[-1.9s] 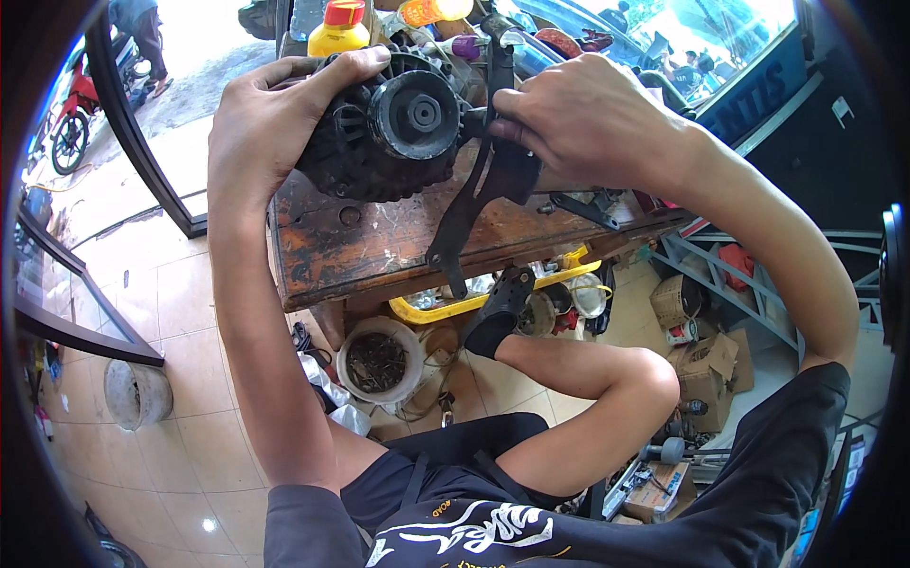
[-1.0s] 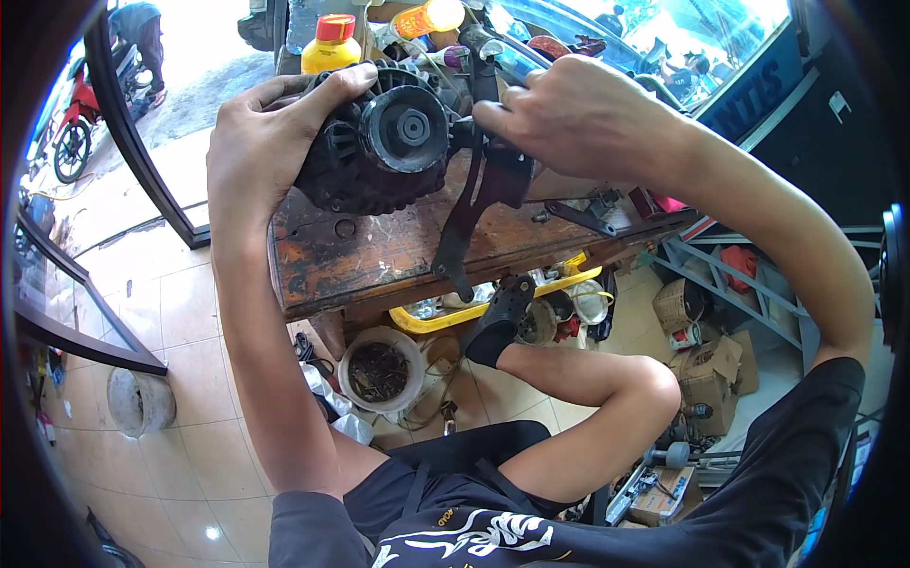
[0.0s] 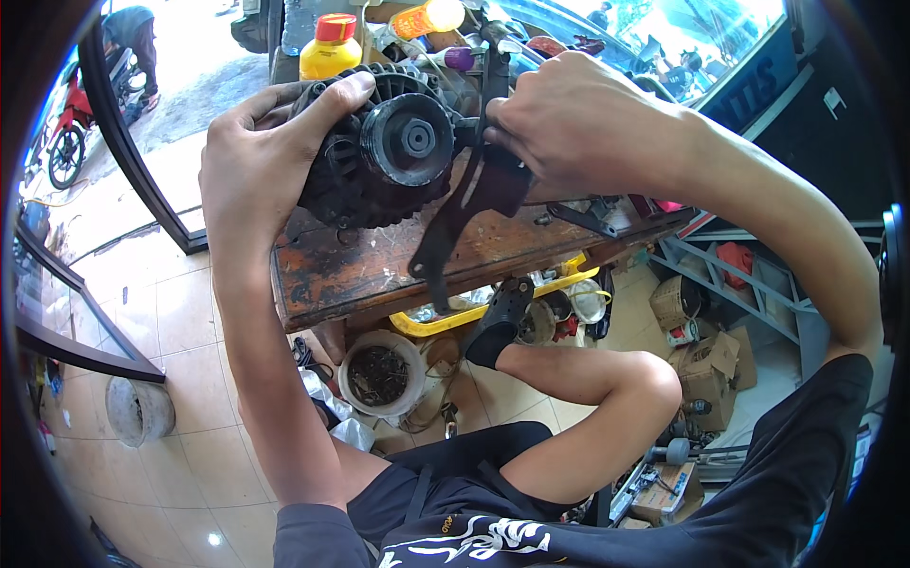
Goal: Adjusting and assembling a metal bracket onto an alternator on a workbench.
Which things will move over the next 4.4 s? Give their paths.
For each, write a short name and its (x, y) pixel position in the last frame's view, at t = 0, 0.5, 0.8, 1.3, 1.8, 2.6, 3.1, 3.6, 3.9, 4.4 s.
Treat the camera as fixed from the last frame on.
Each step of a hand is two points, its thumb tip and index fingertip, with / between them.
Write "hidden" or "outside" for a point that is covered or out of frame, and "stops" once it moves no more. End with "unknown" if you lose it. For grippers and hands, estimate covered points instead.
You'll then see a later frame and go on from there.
alternator with pulley: (378, 148) (415, 164) (417, 165) (410, 163) (383, 166) (363, 145) (397, 141) (406, 156) (411, 154) (398, 145)
large curved black slotted bracket: (481, 182) (498, 214) (492, 217) (491, 221) (481, 221) (485, 177) (496, 167) (500, 201) (496, 202) (502, 184)
left hand: (363, 93)/(310, 102) (439, 120)/(358, 103) (456, 120)/(371, 101) (433, 113)/(356, 98) (370, 98)/(330, 93) (332, 83)/(308, 105) (395, 87)/(331, 97) (419, 103)/(347, 100) (425, 97)/(351, 100) (393, 82)/(333, 93)
right hand: (526, 131)/(545, 136) (539, 183)/(545, 179) (535, 201)/(543, 195) (529, 193)/(535, 181) (519, 186)/(528, 179) (511, 113)/(514, 101) (512, 145)/(544, 143) (539, 166)/(539, 158) (520, 181)/(542, 174) (535, 151)/(538, 143)

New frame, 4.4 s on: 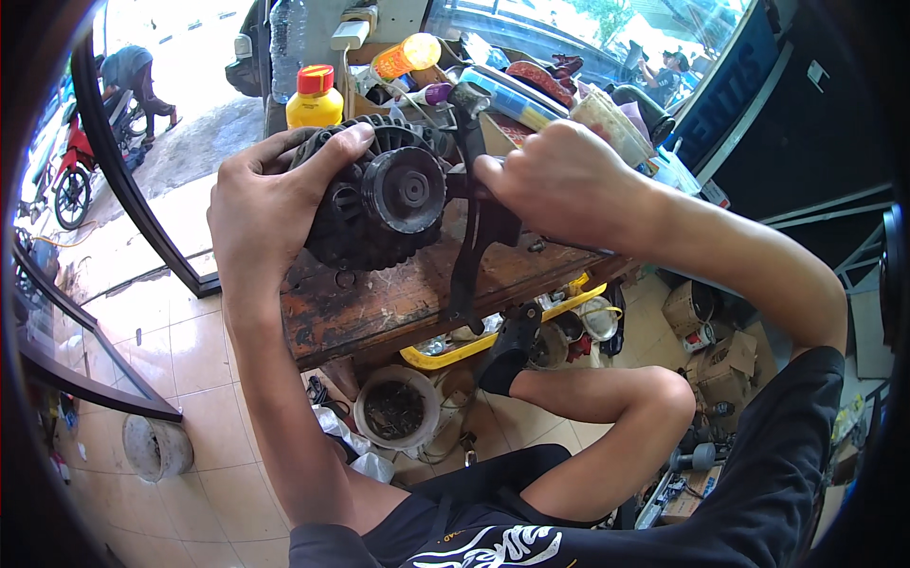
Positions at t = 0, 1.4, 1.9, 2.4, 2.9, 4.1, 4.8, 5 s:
alternator with pulley: (377, 195) (359, 201) (386, 199) (383, 208) (379, 209) (383, 209) (404, 207) (395, 203)
large curved black slotted bracket: (482, 220) (472, 221) (483, 228) (479, 245) (481, 247) (479, 250) (497, 242) (488, 239)
left hand: (361, 137)/(313, 149) (345, 143)/(315, 159) (392, 146)/(332, 150) (394, 154)/(336, 153) (385, 155)/(331, 153) (383, 151)/(339, 153) (409, 161)/(345, 155) (405, 158)/(342, 154)
right hand: (510, 183)/(513, 174) (511, 170)/(518, 160) (517, 201)/(535, 198) (507, 209)/(510, 192) (509, 234)/(505, 199) (516, 221)/(511, 207) (518, 225)/(520, 209) (514, 217)/(518, 202)

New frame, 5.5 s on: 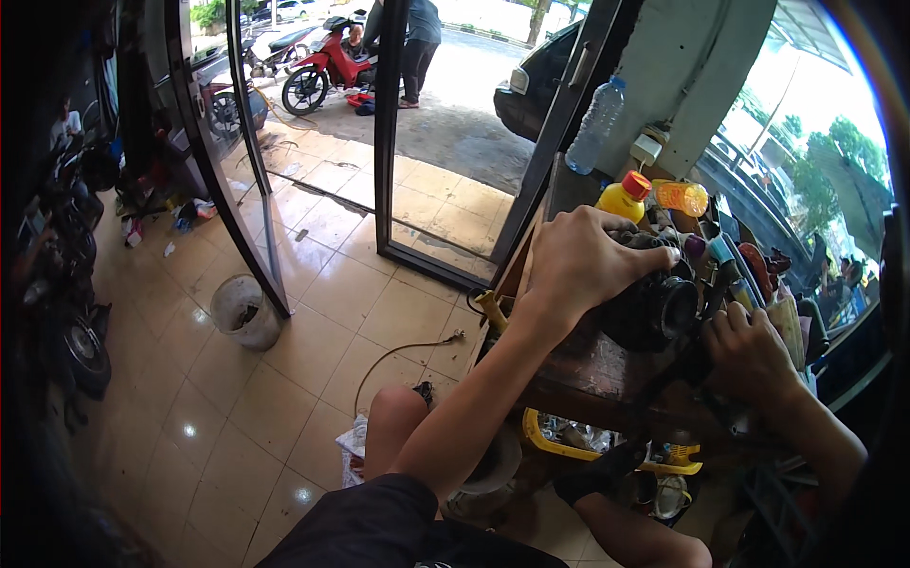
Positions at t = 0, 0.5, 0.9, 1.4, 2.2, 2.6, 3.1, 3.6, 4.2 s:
alternator with pulley: (647, 295) (636, 285) (644, 293) (634, 290) (630, 299) (624, 293) (618, 286) (632, 293) (630, 295)
large curved black slotted bracket: (688, 362) (689, 350) (691, 358) (672, 354) (659, 372) (667, 373) stops
left hand: (679, 267)/(620, 238) (664, 251)/(607, 233) (672, 262)/(618, 237) (665, 255)/(618, 229) (662, 254)/(628, 224) (651, 242)/(619, 215) (641, 232)/(614, 213) (657, 245)/(621, 223) (654, 250)/(618, 225)
right hand: (720, 348)/(725, 335) (722, 327)/(726, 315) (721, 348)/(727, 330) (708, 341)/(713, 332) (689, 355)/(701, 357) (694, 346)/(706, 340) (704, 340)/(712, 341) (699, 350)/(709, 346) (703, 348)/(713, 342)

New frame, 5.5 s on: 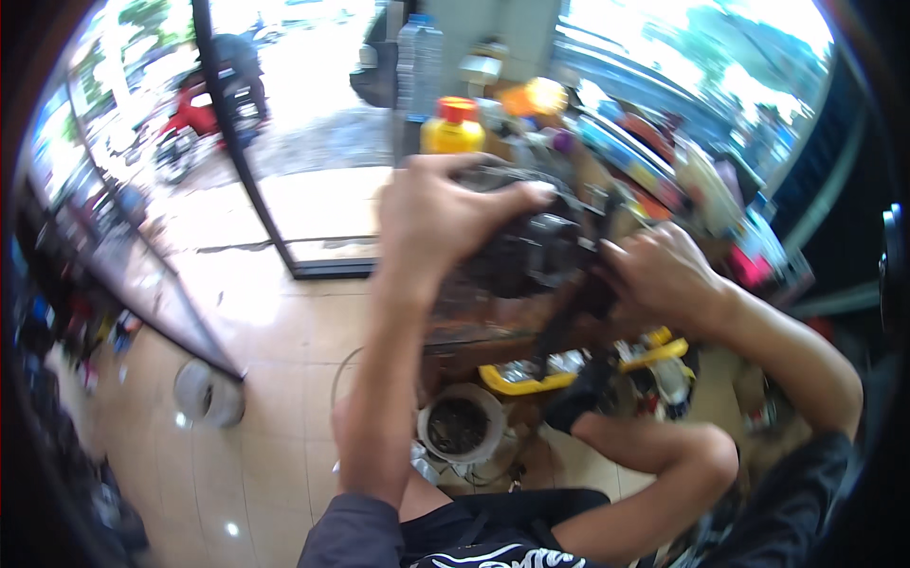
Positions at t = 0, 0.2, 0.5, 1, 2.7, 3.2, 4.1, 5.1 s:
alternator with pulley: (523, 234) (537, 234) (533, 220) (538, 234) (460, 223) (457, 215) (500, 221) (536, 232)
large curved black slotted bracket: (587, 294) (617, 286) hidden hidden (583, 285) (576, 288) (613, 287) (613, 287)
small flat black bracket with clip: (686, 298) (686, 298) (686, 298) (686, 298) (686, 298) (686, 298) (718, 316) (598, 385)
round black part with protruding bolt: hidden hidden hidden hidden (707, 300) (693, 273) (758, 287) (650, 290)
left hand: (546, 197)/(481, 175) (563, 202)/(489, 169) (561, 197)/(490, 159) (553, 201)/(489, 163) (471, 172)/(447, 149) (470, 159)/(446, 140) (527, 170)/(437, 136) (599, 374)/(617, 392)
right hand: (609, 283)/(624, 264) (633, 277)/(647, 260) (633, 262)/(637, 249) (642, 259)/(644, 243) (702, 298)/(711, 282) (683, 271)/(688, 273) (738, 284)/(749, 264) (646, 293)/(646, 279)

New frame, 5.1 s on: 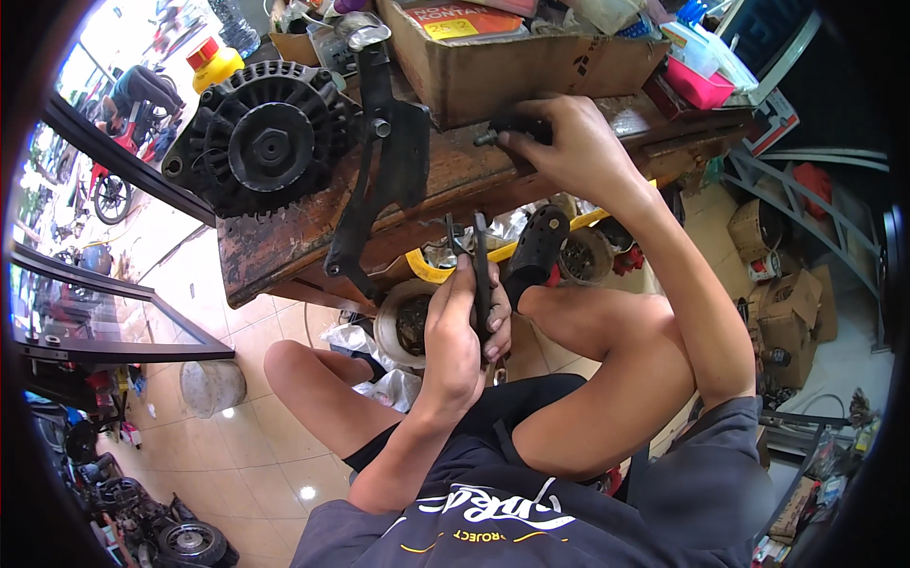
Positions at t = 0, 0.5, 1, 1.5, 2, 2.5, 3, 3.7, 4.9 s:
alternator with pulley: (264, 139) (264, 139) (264, 139) (264, 139) (264, 139) (264, 139) (264, 139) (271, 174) (247, 232)
small flat black bracket with clip: (479, 270) (447, 282) (479, 261) (495, 242) (459, 231) (468, 201) (482, 213) (477, 212) (412, 353)
round black part with protruding bolt: (520, 131) (501, 131) (532, 126) (529, 160) (515, 137) (501, 133) (504, 129) (519, 120) (195, 195)
left hand: (457, 260)/(496, 278) (457, 266)/(487, 293) (458, 245)/(490, 250) (464, 230)/(503, 229) (416, 217)/(458, 225) (430, 186)/(472, 181) (437, 195)/(476, 168) (433, 194)/(476, 181) (403, 359)/(417, 357)
right hand: (512, 136)/(514, 118) (492, 142)/(492, 112) (510, 145)/(513, 132) (507, 189)/(500, 177) (492, 157)/(491, 142) (476, 150)/(474, 137) (486, 149)/(484, 139) (500, 130)/(501, 122) (191, 212)/(171, 181)

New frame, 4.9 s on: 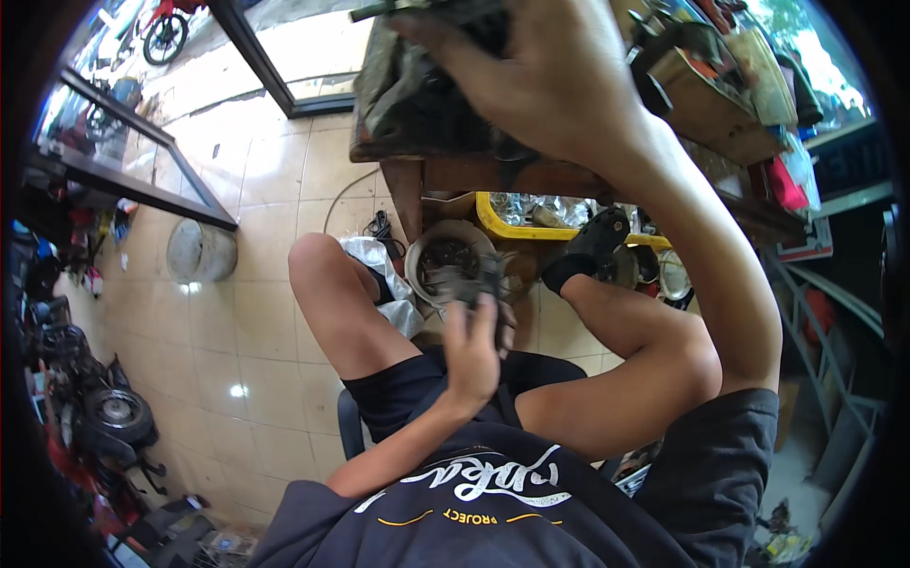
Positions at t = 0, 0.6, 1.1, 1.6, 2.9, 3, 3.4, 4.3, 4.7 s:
alternator with pulley: (434, 92) (506, 34) (491, 69) (491, 69) (491, 69) (491, 69) (491, 69) (486, 74) (497, 72)
large curved black slotted bracket: hidden (601, 119) (619, 143) (619, 143) (619, 143) (619, 143) (619, 143) (616, 123) (626, 128)
small flat black bracket with clip: (481, 291) (248, 44) (275, 32) (279, 112) (585, 201) (582, 198) (604, 199) (611, 204) (614, 207)
round black part with protruding bolt: (448, 17) (392, 9) (461, 113) (664, 164) (625, 245) (618, 243) (634, 232) hidden hidden
left hand: (484, 293)/(492, 297) (282, 37)/(299, 58) (310, 37)/(306, 58) (281, 94)/(295, 104) (580, 248)/(567, 188) (576, 248)/(564, 189) (538, 231)/(538, 206) (577, 157)/(601, 153) (583, 168)/(598, 155)
right hand: (428, 29)/outside (384, 38)/outside (443, 132)/(494, 85) (656, 158)/(667, 151) (607, 240)/(593, 210) (599, 238)/(594, 204) (615, 205)/(595, 188) (621, 221)/(625, 189) (675, 159)/(670, 141)

